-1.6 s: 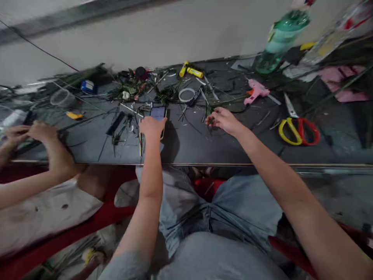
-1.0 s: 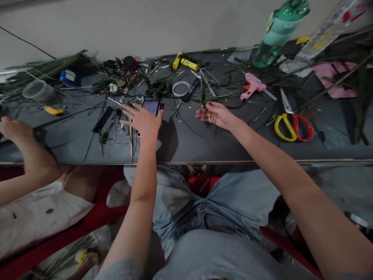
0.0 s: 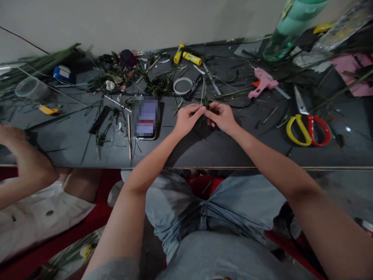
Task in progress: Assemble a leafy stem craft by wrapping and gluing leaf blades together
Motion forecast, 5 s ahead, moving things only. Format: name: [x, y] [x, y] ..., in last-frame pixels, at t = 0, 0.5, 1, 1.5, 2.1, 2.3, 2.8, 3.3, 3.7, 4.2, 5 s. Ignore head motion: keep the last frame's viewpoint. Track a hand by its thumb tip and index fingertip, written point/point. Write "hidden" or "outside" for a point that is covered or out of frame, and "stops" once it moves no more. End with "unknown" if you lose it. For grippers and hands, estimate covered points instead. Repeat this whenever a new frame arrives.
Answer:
left hand: [205, 106]/[205, 113] [205, 109]/[207, 111] [205, 108]/[206, 112] [210, 111]/[207, 113] [208, 106]/[207, 104] [210, 107]/[209, 106] [209, 107]/[207, 109] [208, 105]/[207, 109] [208, 106]/[208, 108] [165, 105]/[142, 101] [159, 114]/[152, 116]
right hand: [202, 111]/[209, 113] [205, 110]/[206, 106] [206, 107]/[207, 101] [205, 110]/[213, 113] [208, 105]/[211, 109] [209, 106]/[211, 107] [210, 108]/[210, 105] [207, 111]/[209, 101] [206, 109]/[208, 107] [210, 107]/[210, 107] [209, 106]/[210, 107]

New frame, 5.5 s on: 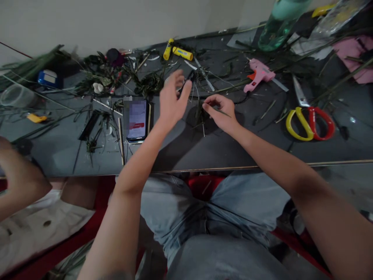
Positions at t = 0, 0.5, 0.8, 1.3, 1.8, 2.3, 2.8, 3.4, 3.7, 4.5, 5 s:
left hand: [189, 80]/[184, 70] [151, 110]/[124, 103] [154, 115]/[139, 114] [195, 99]/[193, 103] [203, 103]/[201, 102] [204, 105]/[204, 103] [203, 102]/[202, 103] [201, 101]/[201, 101] [202, 104]/[201, 105] [202, 102]/[201, 105] [198, 112]/[203, 110]
right hand: [201, 104]/[203, 105] [201, 102]/[204, 104] [201, 103]/[204, 104] [200, 102]/[205, 104] [200, 103]/[204, 104] [203, 108]/[202, 107] [200, 104]/[207, 102] [198, 99]/[201, 110] [201, 101]/[206, 107] [206, 93]/[209, 108] [200, 110]/[201, 116]

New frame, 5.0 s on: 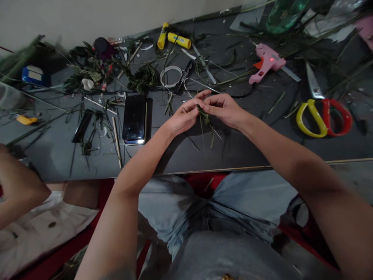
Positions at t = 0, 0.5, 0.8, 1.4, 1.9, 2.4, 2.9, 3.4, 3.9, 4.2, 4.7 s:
green leaf and wire stem craft: [204, 114] [203, 105] [201, 107] [204, 108] [201, 111] [201, 110] [202, 110] [204, 109] [204, 105] [202, 105] [202, 108]
left hand: [199, 109]/[204, 106] [199, 98]/[200, 97] [199, 96]/[199, 97] [202, 100]/[203, 98] [202, 100]/[203, 100] [203, 101]/[201, 101] [202, 100]/[200, 100] [203, 98]/[201, 97] [202, 104]/[205, 94] [200, 97]/[203, 96] [202, 100]/[203, 100]
right hand: [201, 108]/[203, 114] [202, 96]/[208, 100] [202, 100]/[203, 102] [213, 98]/[209, 96] [219, 85]/[220, 66] [203, 113]/[205, 106] [206, 107]/[205, 102] [202, 108]/[203, 105] [197, 103]/[210, 105] [197, 104]/[206, 105] [198, 101]/[205, 101]

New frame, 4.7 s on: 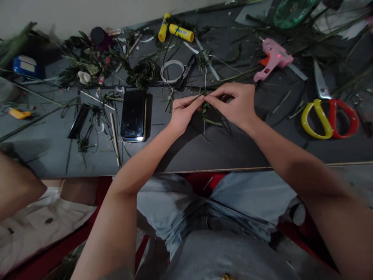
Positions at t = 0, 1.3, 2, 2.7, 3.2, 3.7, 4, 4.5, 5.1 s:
left hand: [205, 97]/[206, 97] [208, 100]/[207, 99] [211, 104]/[209, 102] [206, 107]/[208, 105] [204, 108]/[207, 104] [207, 99]/[209, 99] [208, 100]/[209, 97] [207, 101]/[210, 97] [209, 100]/[209, 100]
right hand: [201, 98]/[208, 98] [207, 105]/[208, 100] [202, 101]/[210, 99] [203, 88]/[213, 107] [210, 98]/[213, 108] [206, 99]/[209, 98] [205, 97]/[208, 98] [203, 98]/[208, 97] [208, 99]/[209, 99]

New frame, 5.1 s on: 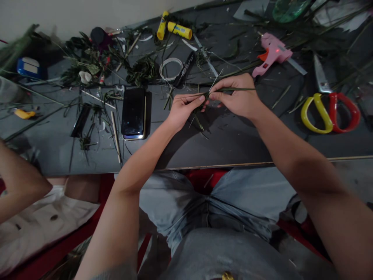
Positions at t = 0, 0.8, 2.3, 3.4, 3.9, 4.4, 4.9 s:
green leaf and wire stem craft: [204, 102] [205, 103] [203, 102] [195, 102] [199, 102] [193, 97] [198, 101]
left hand: [207, 96]/[207, 97] [210, 99]/[210, 98] [207, 98]/[207, 90] [197, 94]/[197, 94] [206, 91]/[203, 93] [197, 82]/[195, 86] [204, 95]/[202, 94]
right hand: [206, 96]/[207, 95] [209, 97]/[209, 98] [199, 95]/[205, 97] [220, 75]/[225, 60] [217, 76]/[213, 83] [217, 78]/[218, 75] [221, 66]/[216, 94]

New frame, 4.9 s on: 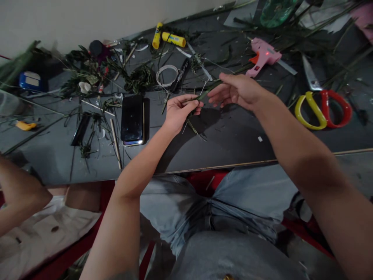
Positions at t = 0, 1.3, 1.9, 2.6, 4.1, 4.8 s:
green leaf and wire stem craft: [195, 105] [199, 110] [199, 112] [198, 111] [193, 106] [194, 106]
left hand: [200, 99]/[198, 97] [203, 106]/[204, 102] [203, 107]/[205, 103] [202, 108]/[203, 105] [196, 100]/[196, 96] [196, 99]/[196, 95]
right hand: [214, 71]/[212, 98] [208, 79]/[207, 79] [213, 73]/[210, 76] [209, 79]/[208, 83] [208, 85]/[206, 85] [201, 85]/[204, 93]

